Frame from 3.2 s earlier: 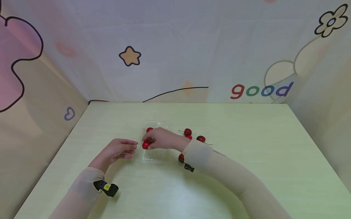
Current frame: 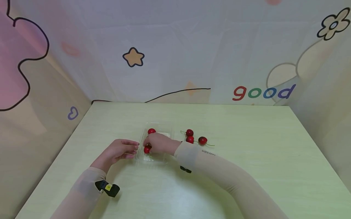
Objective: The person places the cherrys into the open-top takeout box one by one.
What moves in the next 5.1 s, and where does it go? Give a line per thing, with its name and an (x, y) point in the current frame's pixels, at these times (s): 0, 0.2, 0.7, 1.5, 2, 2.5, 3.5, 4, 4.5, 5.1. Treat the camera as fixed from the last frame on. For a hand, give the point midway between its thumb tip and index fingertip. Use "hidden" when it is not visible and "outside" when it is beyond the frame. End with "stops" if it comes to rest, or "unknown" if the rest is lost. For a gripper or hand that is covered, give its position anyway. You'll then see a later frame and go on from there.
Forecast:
right hand: (151, 147) (151, 146) (150, 144) (151, 143) (152, 141) (157, 134) (182, 128) (195, 129) (201, 135) (201, 139)

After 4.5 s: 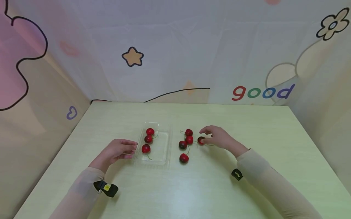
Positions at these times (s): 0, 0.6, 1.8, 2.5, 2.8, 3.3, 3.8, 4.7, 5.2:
red cherry with stem: (201, 141) (202, 140) (202, 140) (189, 133) (180, 131) (162, 134) (154, 140) (146, 153) (144, 157)
right hand: (201, 135) (200, 138) (201, 137) (191, 131) (181, 130) (164, 133) (156, 138) (149, 150) (147, 153)

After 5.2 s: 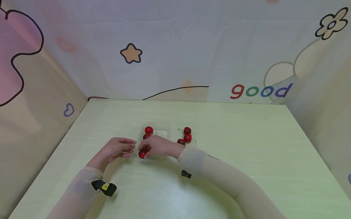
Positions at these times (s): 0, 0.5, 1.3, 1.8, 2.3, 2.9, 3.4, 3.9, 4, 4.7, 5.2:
right hand: (146, 151) (145, 152) (144, 153) (144, 152) (147, 149) (161, 135) (181, 136) (187, 141) (187, 143) (186, 151) (185, 152)

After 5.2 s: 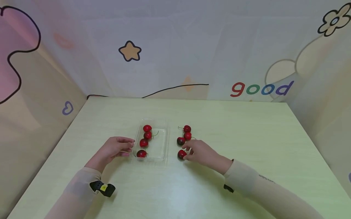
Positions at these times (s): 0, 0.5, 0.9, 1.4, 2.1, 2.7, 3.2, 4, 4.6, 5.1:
red cherry with stem: (182, 155) (182, 155) (181, 154) (183, 155) (179, 143) (170, 130) (165, 127) (159, 124) (158, 126) (160, 127)
right hand: (185, 151) (183, 152) (182, 152) (183, 153) (180, 142) (172, 130) (167, 127) (161, 125) (160, 127) (162, 128)

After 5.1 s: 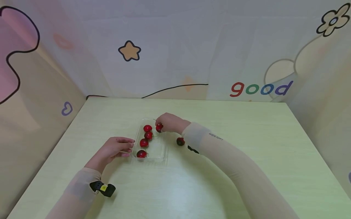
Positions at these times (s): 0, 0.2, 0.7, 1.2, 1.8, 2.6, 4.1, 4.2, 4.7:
right hand: (162, 128) (162, 129) (164, 131) (164, 131) (164, 130) (164, 129) (175, 130) (177, 132) (181, 137)

